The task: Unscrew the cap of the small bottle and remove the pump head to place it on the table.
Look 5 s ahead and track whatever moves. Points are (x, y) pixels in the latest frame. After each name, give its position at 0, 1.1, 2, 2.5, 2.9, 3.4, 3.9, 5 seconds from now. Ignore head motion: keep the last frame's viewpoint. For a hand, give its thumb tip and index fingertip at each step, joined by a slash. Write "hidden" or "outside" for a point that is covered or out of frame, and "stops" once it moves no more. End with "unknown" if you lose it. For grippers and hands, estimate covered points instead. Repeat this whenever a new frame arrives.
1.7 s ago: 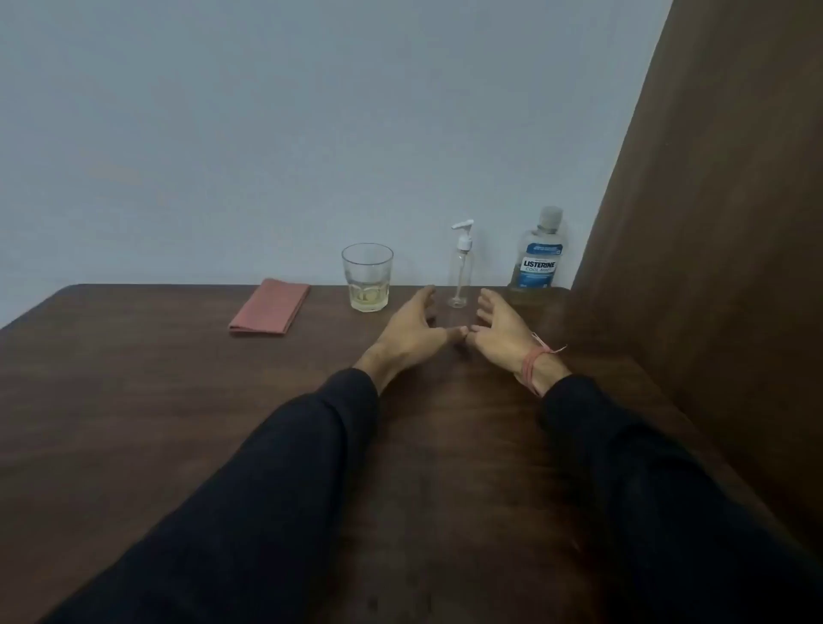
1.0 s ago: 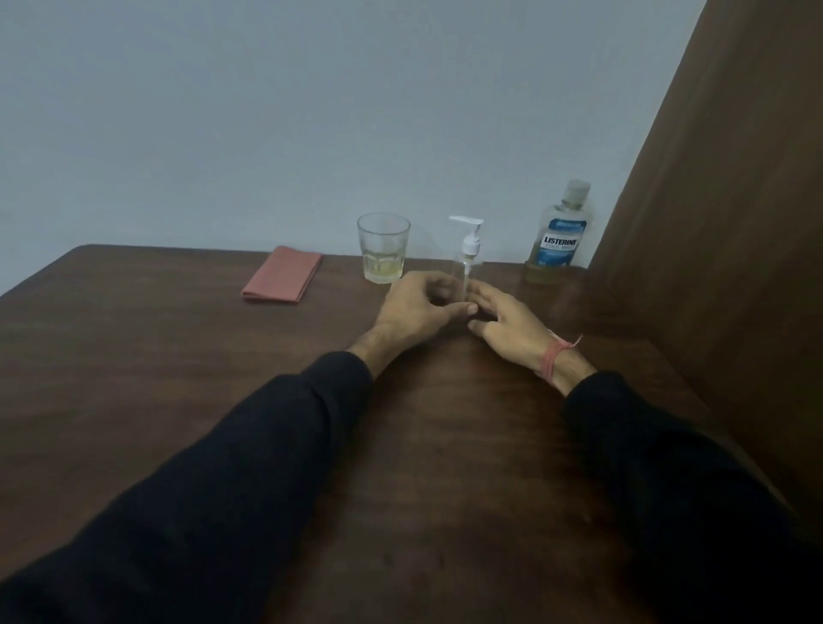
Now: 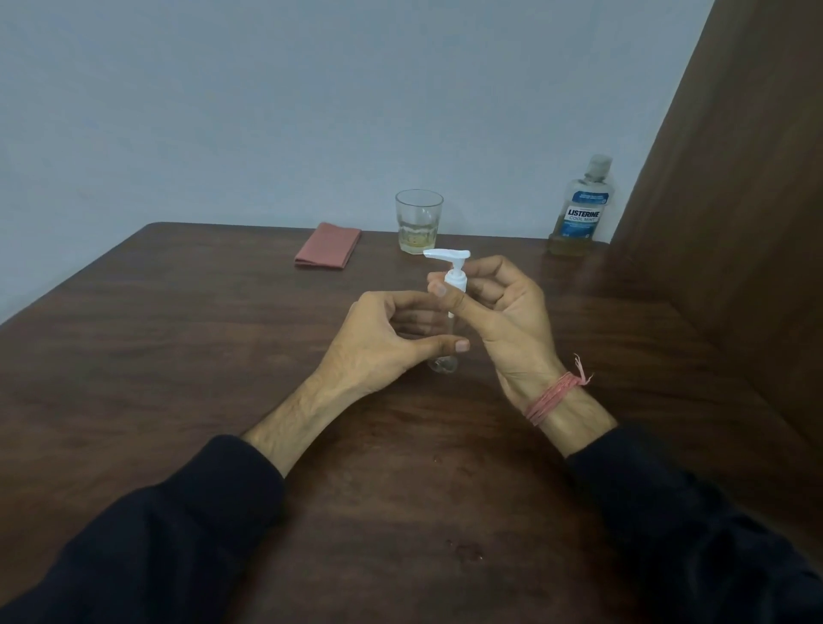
small clear plastic bottle: (446, 335) (446, 334) (446, 334) (448, 333) (450, 327) (442, 319) stops
white pump head with tube: (455, 278) (456, 280) (455, 279) (463, 260) (575, 199) (549, 246) (505, 323) (506, 330)
left hand: (463, 344)/(452, 307) (465, 343)/(452, 309) (464, 344)/(450, 308) (468, 341)/(453, 312) (471, 343)/(455, 313) (461, 338)/(443, 304) (458, 341)/(437, 301) (459, 350)/(428, 285)
right hand: (436, 288)/(454, 274) (456, 291)/(451, 267) (451, 296)/(454, 276) (458, 276)/(456, 256) (562, 220)/(548, 204) (539, 264)/(538, 250) (494, 331)/(506, 320) (490, 318)/(516, 312)

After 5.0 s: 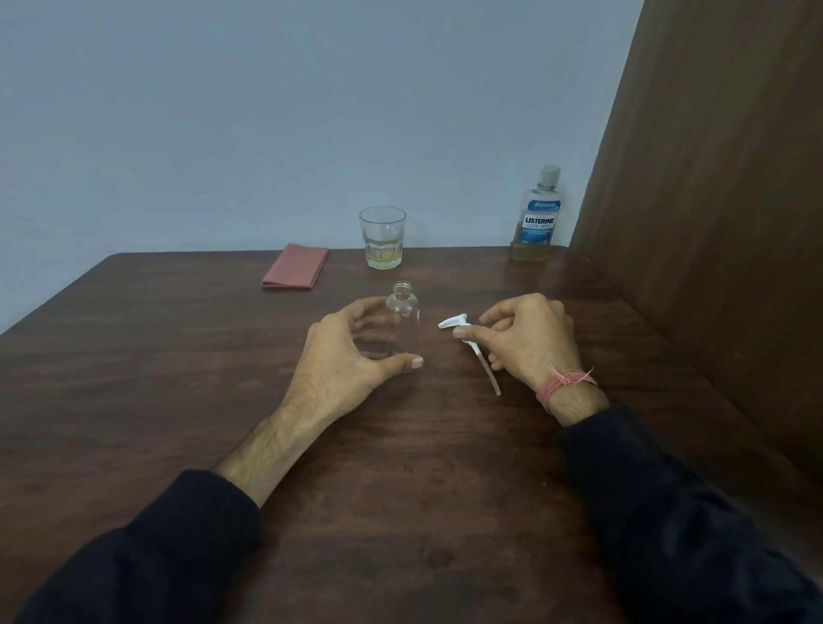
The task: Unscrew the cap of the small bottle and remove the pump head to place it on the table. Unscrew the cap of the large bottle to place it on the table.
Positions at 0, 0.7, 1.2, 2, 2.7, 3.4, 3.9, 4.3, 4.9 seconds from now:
white pump head with tube: (469, 338) (465, 320) stops
large Listerine bottle: (538, 221) (538, 221) (538, 221) (536, 220) (552, 287) (556, 316) stops
translucent Listerine cap: (549, 175) (549, 175) (549, 175) (543, 178) (564, 229) (578, 253) (580, 251) (587, 249) (581, 252)
left hand: (425, 361)/(392, 300) (392, 295)/(374, 259) (575, 238)/(571, 199) (547, 229)/(523, 216) (568, 294)/(535, 276) (562, 328)/(536, 299) (568, 328)/(542, 295) (568, 329)/(539, 292) (565, 328)/(533, 289)
right hand: (454, 328)/(479, 320) (516, 275)/(548, 248) (543, 263)/(596, 220) (521, 249)/(547, 215) (575, 337)/(567, 313) (575, 248)/(582, 234) (590, 249)/(580, 236) (581, 258)/(574, 242) (566, 202)/(560, 200)

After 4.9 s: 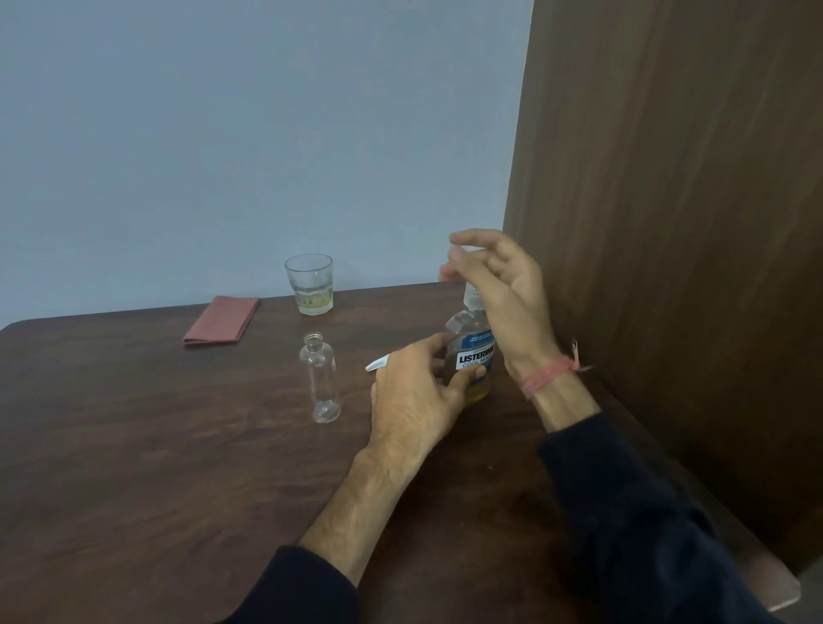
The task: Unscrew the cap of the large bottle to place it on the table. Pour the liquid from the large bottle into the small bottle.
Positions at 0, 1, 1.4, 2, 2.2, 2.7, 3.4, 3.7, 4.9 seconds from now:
large Listerine bottle: (472, 355) (469, 357) (472, 355) (471, 354) (475, 356) (446, 342) (446, 338) (443, 337) (407, 333)
translucent Listerine cap: (475, 293) (477, 290) (479, 289) (477, 286) (490, 273) (486, 311) (485, 362) (484, 357) hidden
left hand: (479, 363)/(449, 327) (477, 365)/(461, 339) (479, 366)/(463, 338) (479, 365)/(457, 333) (480, 366)/(460, 335) (452, 360)/(425, 330) (436, 360)/(409, 312) (444, 363)/(393, 295) (360, 367)/(324, 348)
right hand: (454, 250)/(453, 247) (434, 290)/(454, 281) (461, 296)/(477, 280) (496, 273)/(468, 275) (513, 262)/(482, 264) (474, 319)/(483, 300) (468, 385)/(470, 334) (445, 373)/(456, 296) (411, 342)/(388, 281)

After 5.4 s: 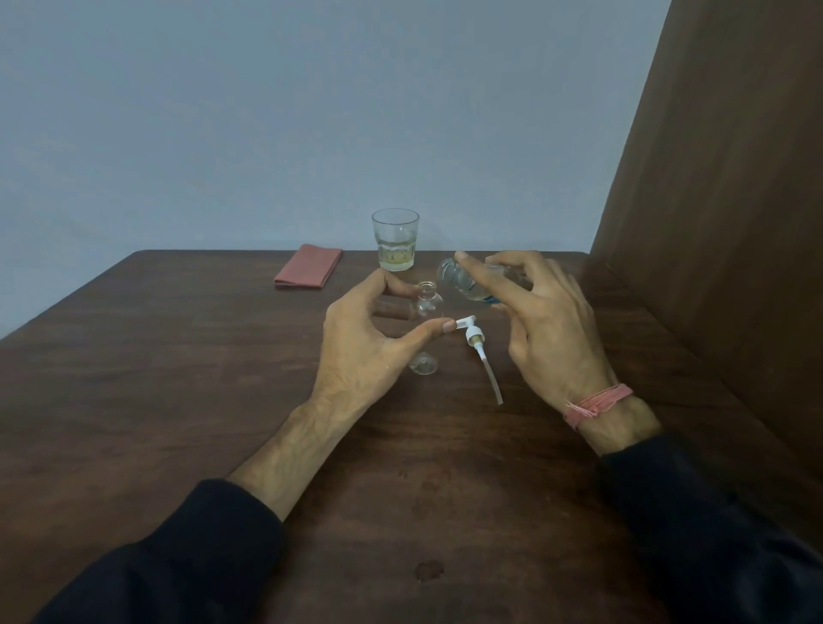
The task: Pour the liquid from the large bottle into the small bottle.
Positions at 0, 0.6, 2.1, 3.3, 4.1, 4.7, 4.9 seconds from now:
large Listerine bottle: (495, 288) (505, 279) (519, 273) stops
right hand: (527, 315)/(475, 250) (535, 315)/(474, 249) (542, 309)/(475, 246) stops

